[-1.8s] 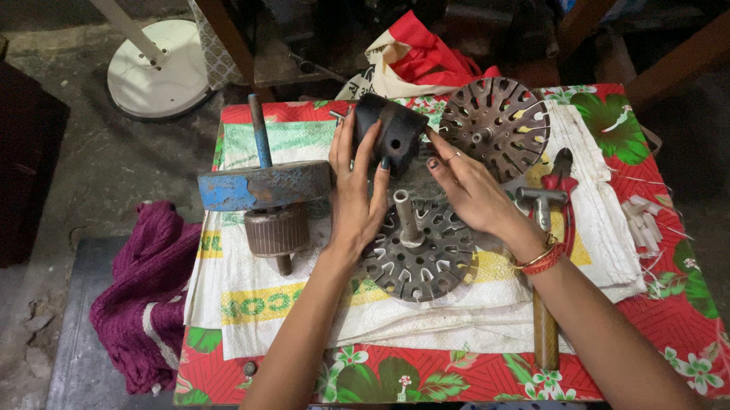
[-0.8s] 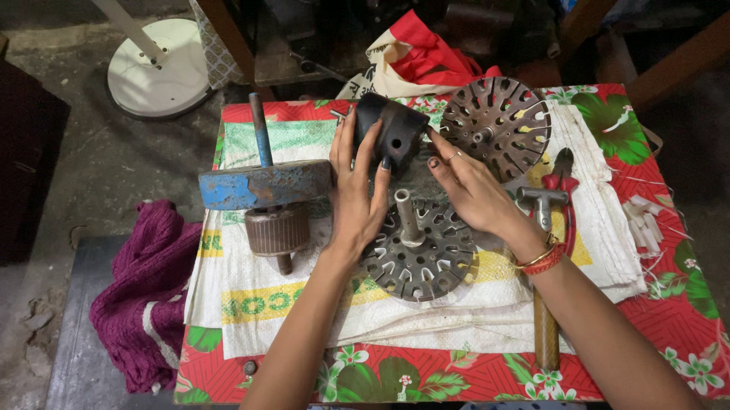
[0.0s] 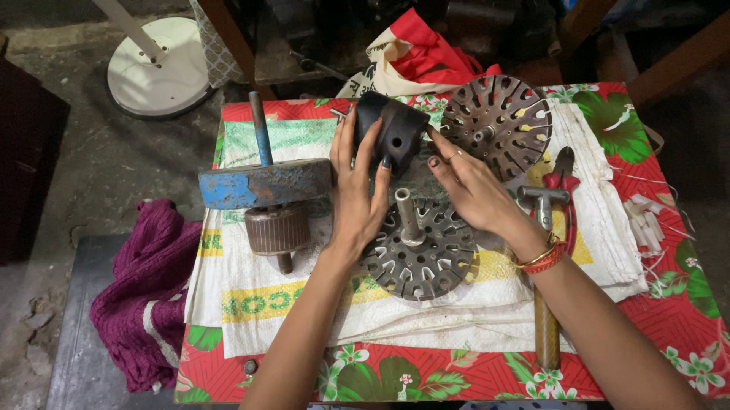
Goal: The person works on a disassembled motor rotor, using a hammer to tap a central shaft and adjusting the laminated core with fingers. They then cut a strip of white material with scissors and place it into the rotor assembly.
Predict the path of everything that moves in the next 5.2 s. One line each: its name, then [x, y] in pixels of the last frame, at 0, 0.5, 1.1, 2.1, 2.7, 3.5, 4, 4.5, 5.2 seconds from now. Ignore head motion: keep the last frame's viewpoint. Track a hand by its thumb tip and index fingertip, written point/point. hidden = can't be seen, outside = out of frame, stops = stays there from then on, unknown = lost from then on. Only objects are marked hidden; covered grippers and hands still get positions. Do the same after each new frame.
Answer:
dark slotted motor core with shaft and white inserts: [419, 247] [419, 247] [419, 247] [425, 249] [427, 248] [428, 246] [430, 233] stops
red-handled cutting pliers: [561, 187] [561, 187] [561, 187] [561, 187] [576, 152] [570, 176] [570, 176] [602, 166] [510, 207]
left hand: [383, 167]/[377, 121] [383, 167]/[374, 118] [436, 217]/[429, 146] [430, 219]/[423, 182] [430, 217]/[420, 202] [436, 213]/[429, 201] [424, 204]/[428, 190] [439, 212]/[434, 192] [422, 222]/[428, 193]
right hand: [433, 161]/[438, 129] [434, 162]/[438, 129] [435, 175]/[427, 126] [559, 226]/[576, 214] [581, 181]/[598, 172] [547, 241]/[558, 232] [554, 218]/[599, 177] [591, 207]/[621, 172] [534, 229]/[513, 205]

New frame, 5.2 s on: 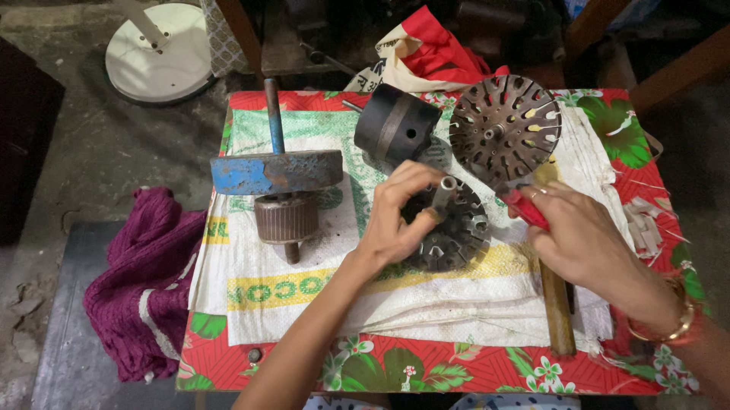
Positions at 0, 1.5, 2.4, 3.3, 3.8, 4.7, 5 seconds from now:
dark slotted motor core with shaft and white inserts: [440, 223] [435, 220] [437, 220] [442, 220] [438, 218] [419, 213] [386, 219]
red-handled cutting pliers: [519, 203] [511, 211] [577, 188] [577, 182] stops
left hand: [434, 213]/[441, 186] [438, 195]/[434, 179] [441, 198]/[435, 188] [442, 194]/[437, 188] [438, 190]/[435, 184] [417, 186]/[416, 179] [383, 188]/[380, 184]
right hand: [540, 226]/[520, 202] [532, 226]/[547, 224] [577, 190]/[601, 186] [565, 262]/[557, 235] [687, 271]/[681, 250] [682, 235]/[671, 225] [678, 229]/[666, 223]

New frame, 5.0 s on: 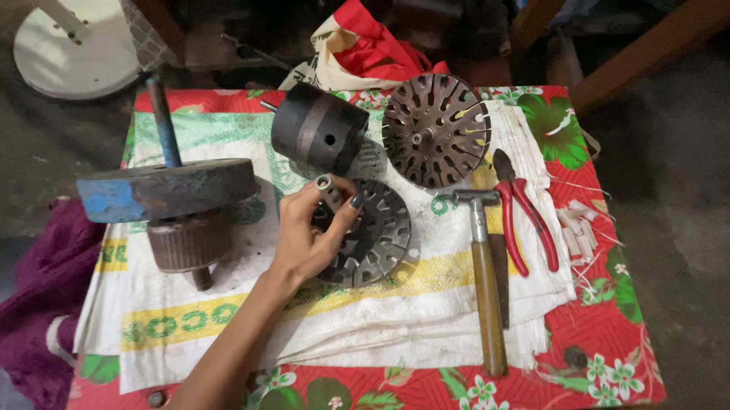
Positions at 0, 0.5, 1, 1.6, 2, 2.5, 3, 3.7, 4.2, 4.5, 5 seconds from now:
dark slotted motor core with shaft and white inserts: [358, 232] [380, 246] [396, 236] [400, 231] [401, 231] [407, 232] [413, 232] [410, 230] [410, 231] [412, 234] [416, 237]
hammer with wooden handle: [486, 279] [486, 279] [486, 279] [486, 279] [505, 273] [535, 300] [523, 283] [526, 272] [518, 283] [528, 279] [524, 278]
left hand: [354, 201]/[350, 197] [375, 223]/[373, 214] [393, 210]/[391, 202] [397, 204]/[394, 195] [399, 203]/[397, 195] [404, 210]/[405, 195] [436, 280]/[421, 189] [438, 273]/[421, 194] [437, 272]/[420, 194] [438, 270]/[416, 199] [425, 240]/[395, 182]
right hand: [643, 228]/[633, 222] [644, 217]/[633, 217] [639, 207]/[626, 212] [555, 186]/[573, 147] [500, 300]/[534, 263] [556, 318]/[558, 287] [543, 323]/[550, 257] [548, 312]/[553, 250] [543, 317]/[535, 252] [547, 310]/[551, 246] [535, 309]/[534, 244]

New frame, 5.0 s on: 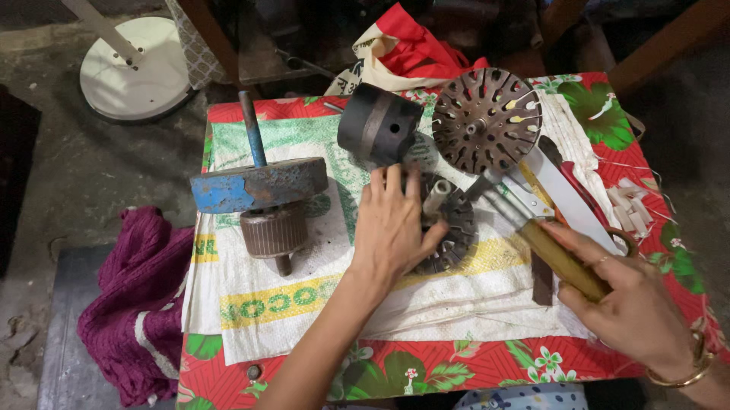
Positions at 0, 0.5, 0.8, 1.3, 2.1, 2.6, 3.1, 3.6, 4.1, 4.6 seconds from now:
hammer with wooden handle: [550, 251] [549, 231] [541, 233] [525, 243] [521, 240] [538, 238] [540, 235] [531, 244] [541, 256] [541, 256]
left hand: [440, 226]/[408, 169] [436, 212]/[386, 173] [433, 212]/[393, 181] [430, 208]/[389, 177] [431, 214]/[388, 180] [428, 209]/[386, 176] [425, 206]/[388, 183] [428, 184]/[397, 137] [383, 271]/[373, 204] [442, 220]/[444, 160]
right hand: [555, 290]/[552, 225] [551, 258]/[553, 199] [544, 263]/[540, 204] [532, 272]/[520, 214] [529, 269]/[525, 216] [549, 272]/[553, 207] [549, 273]/[548, 205] [561, 268]/[563, 256] [559, 260]/[541, 237] [550, 258]/[527, 225]

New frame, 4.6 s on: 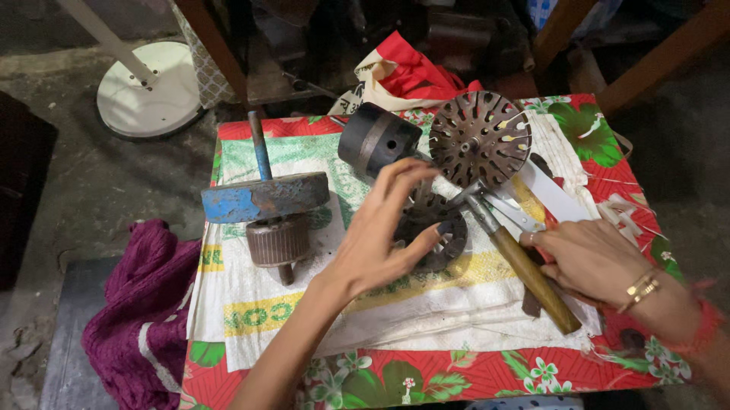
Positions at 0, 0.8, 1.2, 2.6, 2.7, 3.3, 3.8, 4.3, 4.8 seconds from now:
flat rusty metal file: [532, 298] [473, 198] [446, 214] [439, 209] [435, 214] [433, 210] [434, 213] [439, 201] [436, 204]
orange-handled scissors: [543, 236] [567, 196] stops
left hand: [435, 229]/[436, 174] [414, 210]/[415, 171] [414, 212]/[418, 211] [409, 211]/[397, 205] [410, 212]/[397, 205] [409, 210]/[399, 206] stops
right hand: [542, 269]/[520, 238] [497, 213]/[492, 195] [458, 232]/[451, 220] [450, 217]/[447, 206] [447, 221]/[447, 214] [447, 218]/[441, 204] [443, 226]/[438, 214] [453, 208]/[450, 201] [449, 211]/[448, 205]

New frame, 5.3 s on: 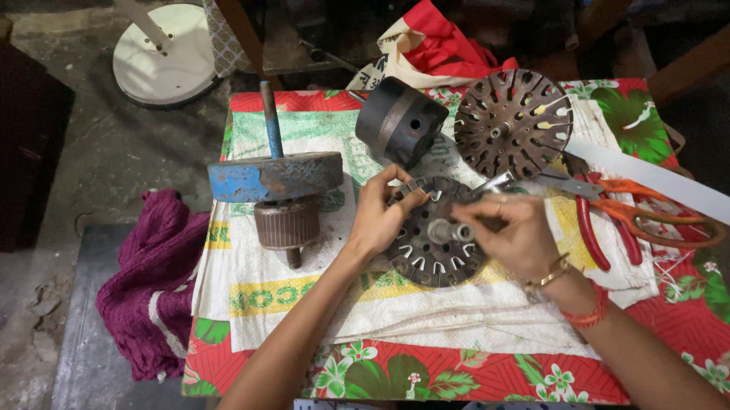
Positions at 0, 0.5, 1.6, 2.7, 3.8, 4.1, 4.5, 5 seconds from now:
flat rusty metal file: [448, 208] [448, 207] [445, 212] [461, 188] [458, 192] [456, 193] [453, 198] [453, 189]
left hand: [423, 195]/[412, 192] [422, 194]/[413, 191] [424, 195]/[413, 194] [423, 195]/[412, 192] [416, 192]/[423, 181] [415, 192]/[426, 179] stops
right hand: [462, 214]/[460, 209] [462, 216]/[458, 204] [461, 219]/[457, 209] [475, 195]/[471, 185] [472, 212]/[462, 199] [473, 206]/[467, 195] [466, 204]/[462, 200] [470, 197]/[466, 188]

